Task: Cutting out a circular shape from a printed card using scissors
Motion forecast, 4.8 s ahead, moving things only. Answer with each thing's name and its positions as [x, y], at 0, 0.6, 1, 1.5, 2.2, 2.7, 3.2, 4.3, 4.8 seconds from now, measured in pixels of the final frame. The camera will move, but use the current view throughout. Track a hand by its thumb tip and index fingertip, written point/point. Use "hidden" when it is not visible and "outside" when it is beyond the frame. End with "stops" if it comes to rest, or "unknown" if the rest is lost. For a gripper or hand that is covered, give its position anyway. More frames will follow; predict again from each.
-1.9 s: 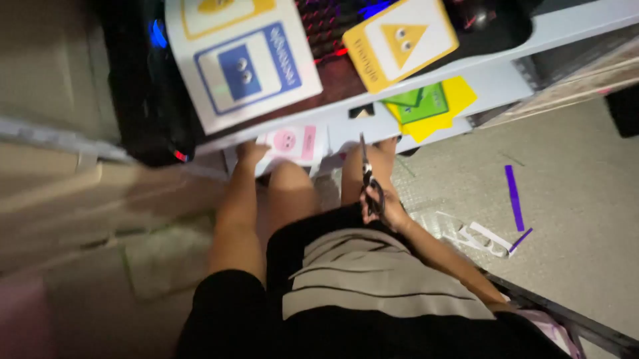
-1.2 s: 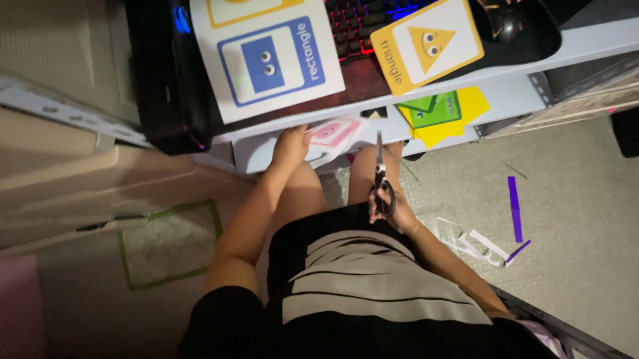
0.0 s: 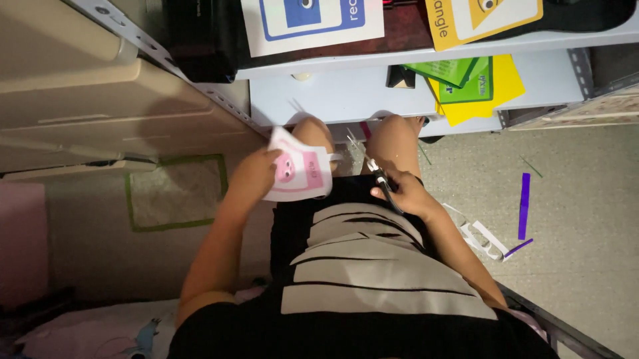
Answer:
pink circle flashcard sheet: [293, 169] [304, 107] [302, 132] [311, 132] [313, 128] [308, 131] stops
black and white scissors: [375, 170] [387, 179] [387, 175] [392, 174] [395, 175] [390, 179] stops
left hand: [273, 168]/[282, 155] [283, 146]/[254, 123] [276, 166]/[253, 144] [288, 167]/[263, 146] [296, 165]/[265, 136] [284, 171]/[268, 149] stops
right hand: [371, 192]/[381, 186] [379, 217]/[369, 190] [384, 214]/[370, 199] [399, 209]/[370, 208] [402, 207]/[378, 210] [402, 216]/[375, 216] [405, 217]/[378, 218] [400, 217]/[379, 219] [396, 217]/[380, 223]

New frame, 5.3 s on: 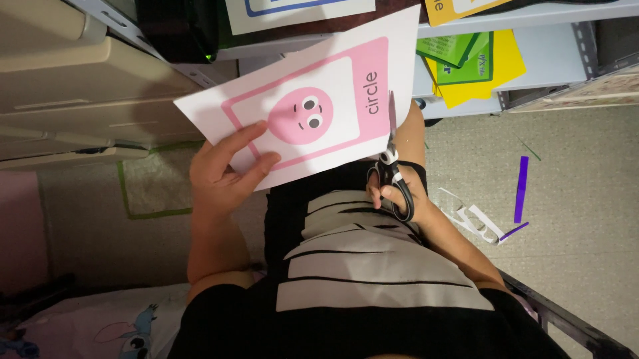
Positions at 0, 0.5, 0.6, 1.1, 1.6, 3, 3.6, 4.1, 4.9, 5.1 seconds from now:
pink circle flashcard sheet: [304, 114] [303, 114] [303, 114] [311, 122] [312, 122] [325, 136] [326, 137] [327, 131] [332, 102] [335, 96]
black and white scissors: [389, 157] [389, 157] [389, 157] [395, 158] [397, 157] [405, 157] [406, 155] [408, 150] [391, 140] [381, 142]
left hand: [273, 158]/[260, 132] [271, 156]/[259, 130] [272, 157]/[260, 130] [276, 162]/[267, 135] [279, 164]/[269, 136] [288, 172]/[283, 145] [289, 174]/[285, 145] [292, 174]/[280, 130] [288, 119]/[298, 105] [324, 131]/[287, 93]
right hand: [379, 188]/[372, 200] [375, 186]/[371, 202] [375, 185]/[373, 201] [376, 186]/[371, 196] [376, 183]/[372, 198] [384, 180]/[372, 179] [385, 182]/[371, 182] [385, 174]/[375, 177] [364, 167]/[367, 165] [362, 168]/[365, 168]

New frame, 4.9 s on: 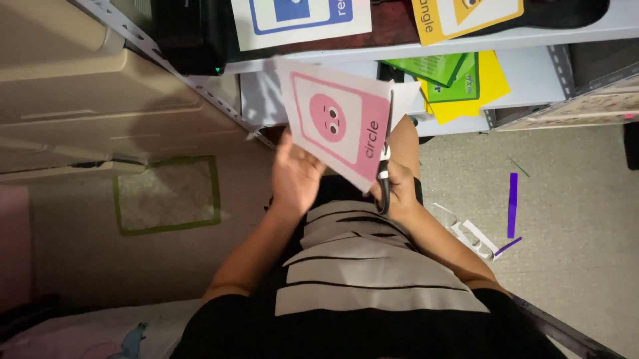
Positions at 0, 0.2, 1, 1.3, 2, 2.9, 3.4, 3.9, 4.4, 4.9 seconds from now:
pink circle flashcard sheet: [330, 120] [333, 114] [289, 94] [281, 89] [301, 110] stops
left hand: [289, 134]/[298, 122] [323, 145]/[288, 111] [305, 141]/[275, 115] [302, 142]/[283, 123] [327, 162]/[303, 142] [331, 165]/[309, 146] stops
right hand: [361, 180]/[363, 178] [359, 181]/[361, 181] [361, 181]/[362, 186] [364, 179]/[363, 183] [372, 184]/[360, 175] [376, 183]/[364, 175] stops

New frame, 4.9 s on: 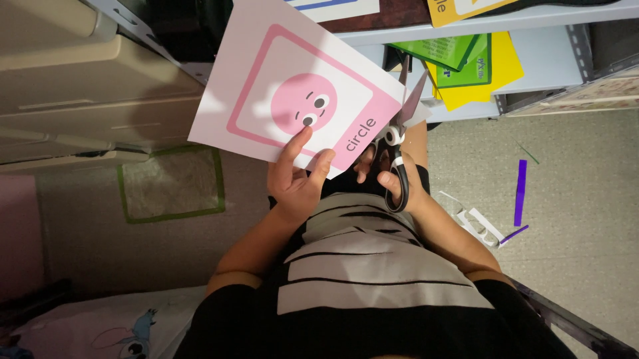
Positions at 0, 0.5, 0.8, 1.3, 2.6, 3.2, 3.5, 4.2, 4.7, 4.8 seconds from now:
pink circle flashcard sheet: [304, 101] [303, 101] [304, 100] [303, 99] [296, 86] [293, 76] [290, 72] [288, 64] stops
black and white scissors: [394, 137] [394, 136] [394, 135] [394, 134] [388, 140] [384, 142] [380, 145] [373, 149] stops
left hand: [330, 156]/[307, 136] [330, 156]/[307, 136] [330, 155]/[307, 135] [330, 155]/[304, 134] [313, 150]/[285, 128] [306, 138]/[280, 113] [308, 136]/[277, 106] [301, 133]/[269, 103] stops
right hand: [382, 176]/[367, 167] [380, 176]/[365, 162] [380, 173]/[367, 166] [381, 172]/[368, 170] [377, 177]/[365, 177] [373, 178]/[363, 183] [370, 178]/[362, 184] [368, 183]/[363, 189] [367, 186]/[357, 188] [367, 185]/[357, 187]

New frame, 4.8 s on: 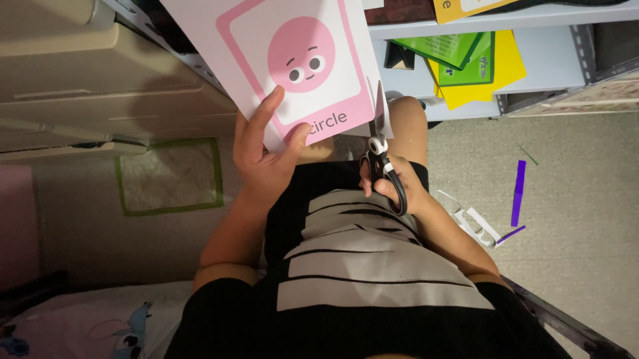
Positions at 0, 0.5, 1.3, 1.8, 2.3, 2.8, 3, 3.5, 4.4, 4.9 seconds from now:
pink circle flashcard sheet: [300, 56] [301, 56] [301, 56] [302, 55] [301, 56] [299, 57] [299, 58] [298, 56] [311, 68] [307, 65]

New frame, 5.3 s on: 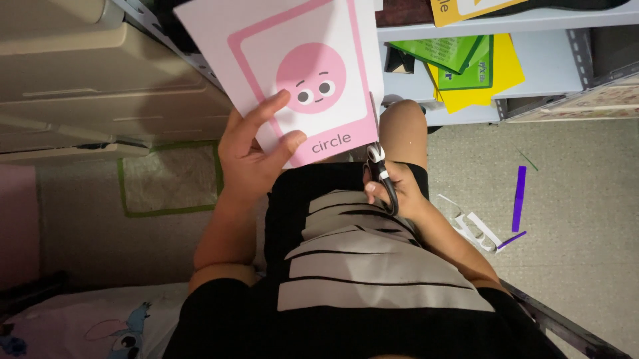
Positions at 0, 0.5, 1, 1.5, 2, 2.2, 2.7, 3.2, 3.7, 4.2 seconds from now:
pink circle flashcard sheet: [308, 77] [325, 94] [324, 90] [324, 89] [337, 98] [337, 97] [349, 108] [347, 106] [348, 130] [346, 129]
black and white scissors: [376, 154] [384, 155] [382, 154] [381, 152] [389, 150] [389, 150] [396, 148] stops
left hand: [302, 135]/[281, 99] [312, 143]/[297, 108] [312, 140]/[297, 101] [313, 139]/[298, 101] [321, 147]/[307, 107] [322, 148]/[308, 106] [329, 156]/[319, 113] stops
right hand: [362, 183]/[367, 193] [368, 184]/[363, 191] [367, 183]/[363, 191] [366, 180]/[365, 194] [371, 179]/[365, 184] [369, 178]/[363, 185] [375, 177]/[368, 181] [373, 175]/[367, 180] [387, 183]/[369, 159] [385, 186]/[369, 163]

